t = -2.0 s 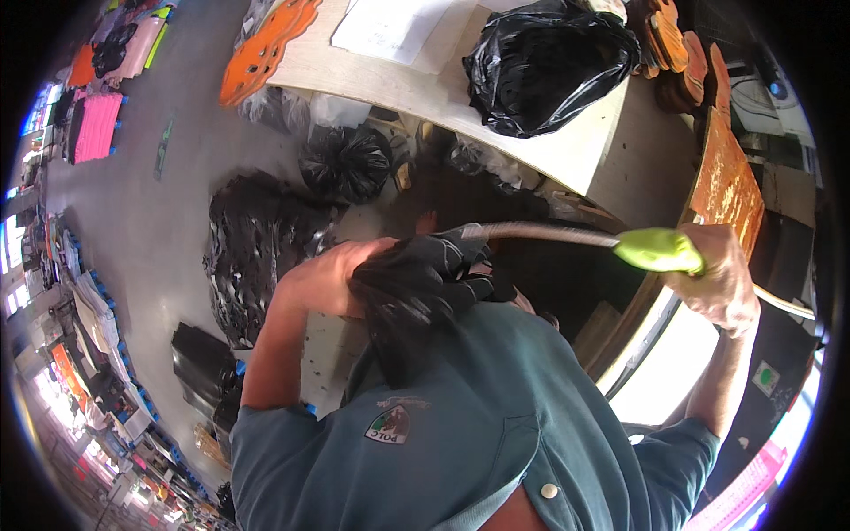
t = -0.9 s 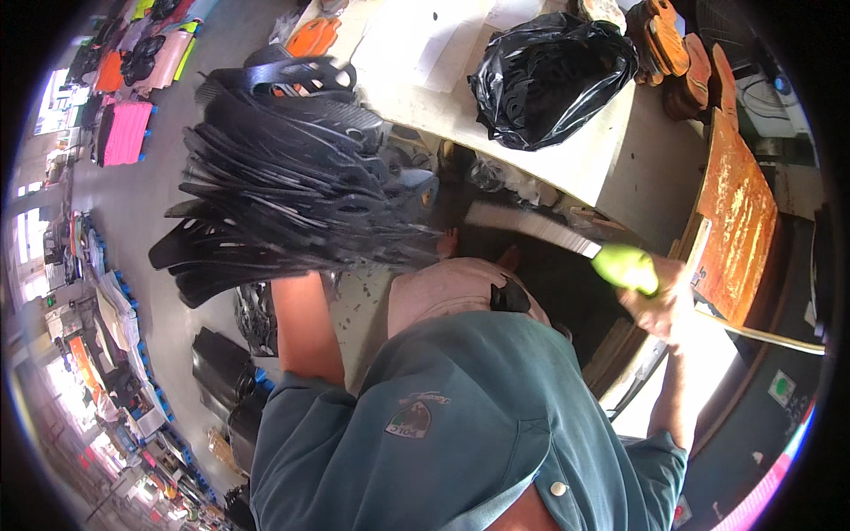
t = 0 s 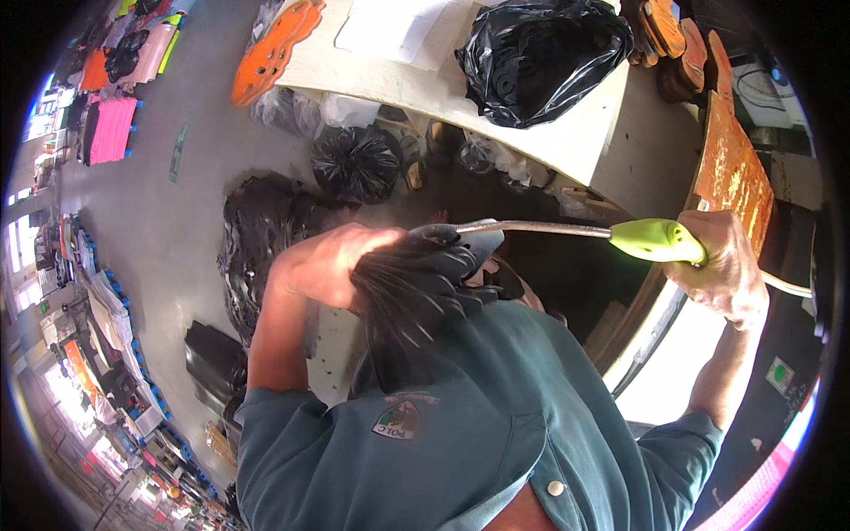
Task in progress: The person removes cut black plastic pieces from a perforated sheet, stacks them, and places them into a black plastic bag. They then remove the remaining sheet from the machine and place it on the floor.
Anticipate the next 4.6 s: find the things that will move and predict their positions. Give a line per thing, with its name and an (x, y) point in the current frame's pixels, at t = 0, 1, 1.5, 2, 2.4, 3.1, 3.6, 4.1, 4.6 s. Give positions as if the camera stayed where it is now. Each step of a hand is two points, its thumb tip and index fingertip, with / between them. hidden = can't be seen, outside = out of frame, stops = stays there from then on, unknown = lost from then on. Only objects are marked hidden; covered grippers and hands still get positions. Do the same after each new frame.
stack of black cut plastic pieces: (418, 285) (308, 221) (277, 178) (297, 141) (332, 156) (433, 213) (435, 235) (356, 206) (289, 187)
green-handled air blow gun: (648, 239) (592, 263) (610, 233) (605, 241) (594, 246) (632, 216) (628, 231) (661, 217) (613, 237)
left hand: (364, 300)/(405, 239) (256, 220)/(280, 189) (247, 192)/(263, 163) (254, 156)/(264, 137) (311, 154)/(302, 135) (411, 247)/(407, 169) (405, 266)/(411, 192) (290, 206)/(310, 169) (228, 199)/(254, 153)
right hand: (670, 262)/(669, 246) (600, 274)/(605, 266) (609, 255)/(601, 239) (605, 264)/(609, 255) (603, 255)/(617, 251) (659, 232)/(662, 222) (663, 239)/(660, 229) (645, 238)/(644, 222) (624, 255)/(622, 245)

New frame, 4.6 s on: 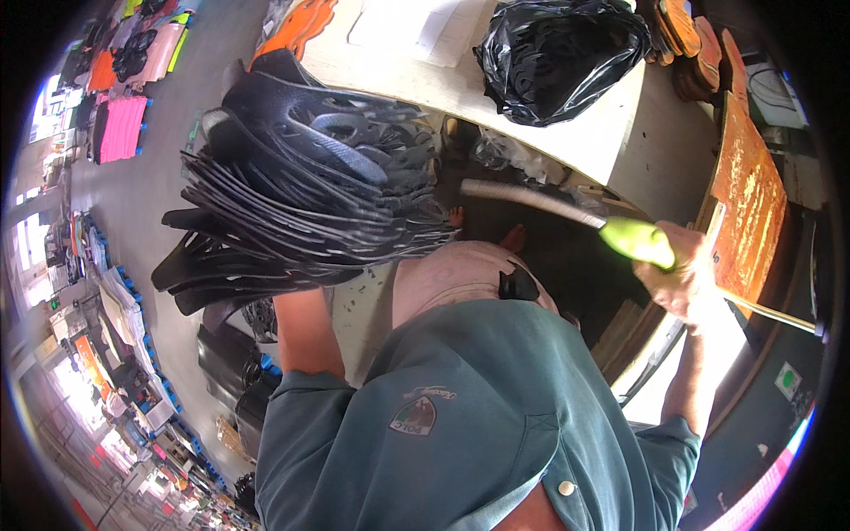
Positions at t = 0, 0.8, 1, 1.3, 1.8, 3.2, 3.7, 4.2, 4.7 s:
stack of black cut plastic pieces: (305, 186) (314, 132) (322, 135) (315, 163) (346, 207) (438, 294) (399, 253) (453, 213) (499, 173)
green-handled air blow gun: (632, 240) (598, 267) (607, 238) (655, 193) (654, 219) (630, 252) (694, 244) (687, 195) (687, 195)
left hand: (243, 199)/(269, 152) (247, 161)/(264, 127) (248, 160)/(269, 127) (244, 189)/(262, 157) (275, 201)/(305, 173) (386, 303)/(448, 236) (364, 226)/(392, 190) (382, 186)/(411, 140) (489, 186)/(480, 140)
right hand: (643, 258)/(642, 248) (612, 278)/(616, 270) (615, 256)/(621, 248) (631, 222)/(627, 204) (638, 237)/(633, 217) (652, 257)/(663, 242) (679, 270)/(682, 259) (523, 281)/(515, 159) (510, 186)/(510, 170)

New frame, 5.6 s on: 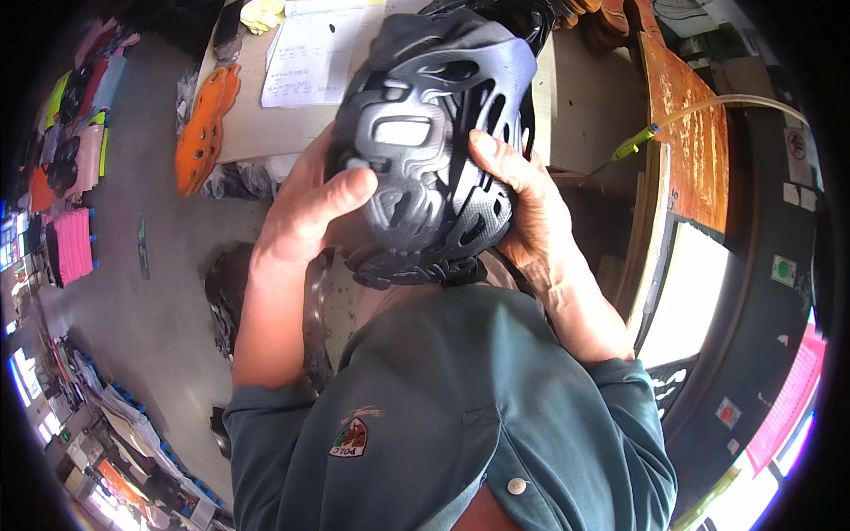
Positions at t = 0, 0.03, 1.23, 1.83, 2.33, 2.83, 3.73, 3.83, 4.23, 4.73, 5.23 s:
stack of black cut plastic pieces: (432, 153) (429, 153) (512, 40) (482, 69) (487, 67) (474, 52) (450, 37) (452, 33) (452, 54) (438, 87) (465, 85)
black plastic bag: (511, 20) (511, 20) hidden (504, 24) (476, 26) (500, 23) (462, 61) (465, 59) (462, 55) (449, 41) (475, 11)
left hand: (372, 158)/(405, 108) (362, 166)/(401, 109) (363, 68)/(364, 74) (378, 87)/(381, 83) (358, 73)/(378, 79) (397, 113)/(392, 107) (389, 117)/(389, 126) (406, 117)/(414, 134) (365, 96)/(388, 90) (318, 79)/(325, 79) (421, 88)/(399, 87)
right hand: (475, 140)/(454, 126) (471, 144)/(449, 128) (567, 28)/(533, 21) (512, 41)/(493, 45) (509, 44)/(494, 47) (507, 18)/(495, 22) (509, 4)/(491, 2) (508, 3)/outside (521, 17)/(498, 14) (485, 49)/(482, 47) (486, 49)/(489, 59)

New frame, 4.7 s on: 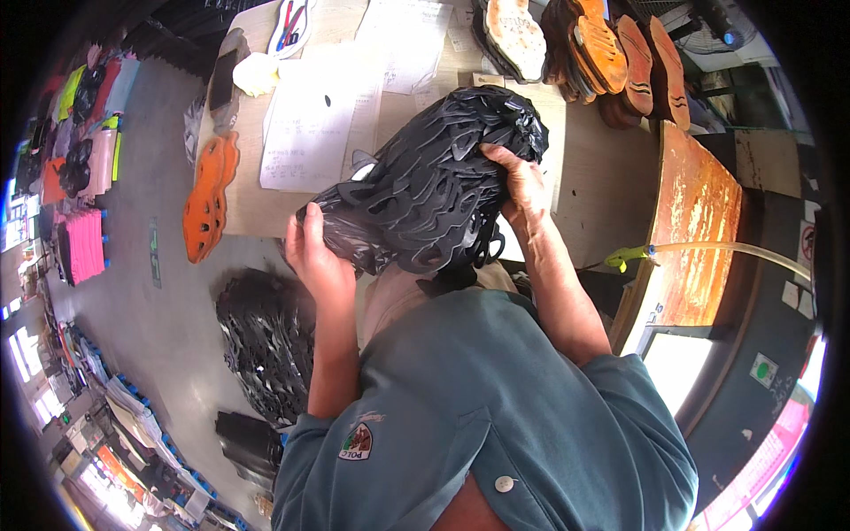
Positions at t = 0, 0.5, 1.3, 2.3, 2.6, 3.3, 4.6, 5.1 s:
stack of black cut plastic pieces: (432, 192) (461, 185) (452, 186) hidden hidden hidden hidden hidden
black plastic bag: (438, 166) (467, 157) (451, 160) (467, 181) (458, 177) (446, 163) (424, 167) (428, 164)
left hand: (305, 208)/(313, 205) (399, 255)/(377, 258) (369, 240)/(364, 212) (425, 285)/(414, 273) (367, 266)/(364, 238) (275, 219)/(282, 186) (286, 205)/(294, 181) (291, 209)/(297, 183)
right hand: (484, 150)/(482, 142) (486, 147)/(491, 150) (494, 164)/(514, 148) (493, 202)/(511, 197) (550, 87)/(547, 74) (604, 120)/(599, 108) (452, 146)/(444, 117) (564, 159)/(580, 135)

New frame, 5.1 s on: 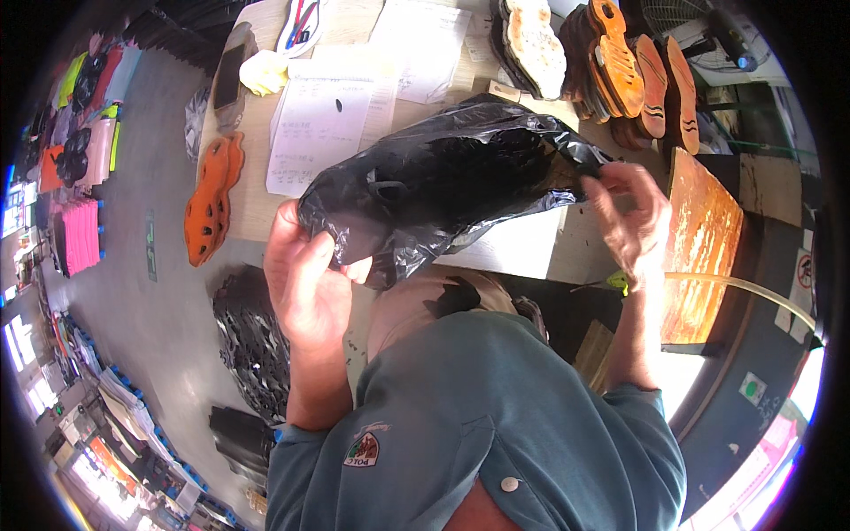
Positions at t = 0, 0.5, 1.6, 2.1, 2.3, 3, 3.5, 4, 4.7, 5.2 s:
black plastic bag: (445, 183) (444, 187) (421, 160) (423, 171) (420, 161) (431, 130) (431, 130) (431, 130) hidden hidden
perforated black plastic sheet: hidden hidden hidden hidden hidden (570, 488) (570, 488) (561, 489) (558, 455) (562, 429)
left hand: (315, 240)/(322, 213) (300, 263)/(310, 238) (315, 299)/(326, 245) (330, 302)/(346, 244) (327, 295)/(355, 253) (516, 329)/(510, 332) (601, 434)/(608, 422) (623, 420)/(614, 412) (638, 367)/(625, 362) (638, 345)/(625, 334)
right hand: (581, 188)/(598, 164) (586, 124)/(576, 113) (505, 137)/(506, 93) (487, 209)/(500, 200) (494, 231)/(501, 215) (492, 383)/(498, 377) (553, 500)/(557, 502) (525, 518)/(524, 529) (514, 523)/(529, 530) (524, 522)/(532, 529)

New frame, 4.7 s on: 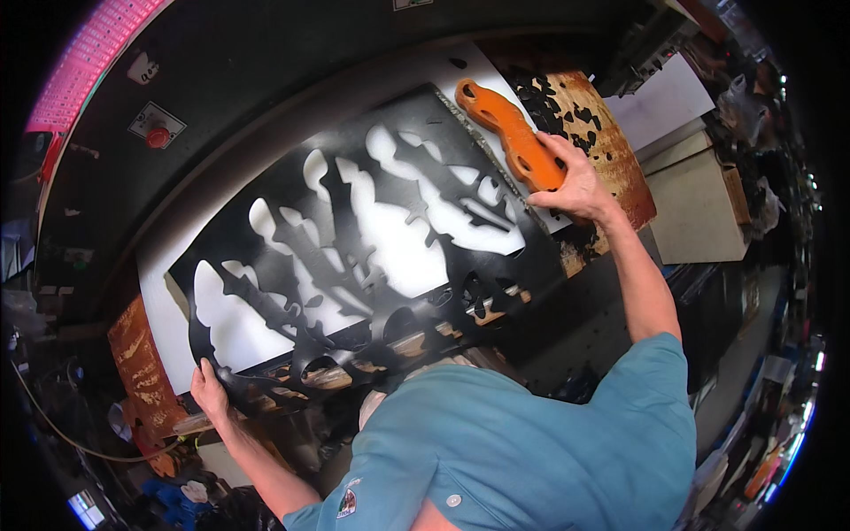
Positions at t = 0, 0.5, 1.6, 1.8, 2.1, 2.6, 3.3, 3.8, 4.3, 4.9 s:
perforated black plastic sheet: (365, 252) (346, 267) (368, 288) (368, 288) (385, 304) (476, 336) (590, 458) (568, 478) (559, 431) (559, 431)
left hand: (201, 357)/(213, 365) (197, 378)/(207, 388) (212, 317)/(219, 318) (208, 315)/(216, 315) (231, 308)/(242, 312) (425, 380)/(427, 375) (638, 489)/(643, 486) (652, 471)/(649, 472) (599, 430)/(590, 429) (664, 387)/(659, 384)
right hand: (533, 201)/(542, 132) (521, 181)/(536, 128) (470, 259)/(491, 236) (483, 260)/(517, 251) (490, 366)/(493, 354) (558, 442)/(556, 445) outside outside (565, 494)/(563, 495) (610, 452)/(604, 452)

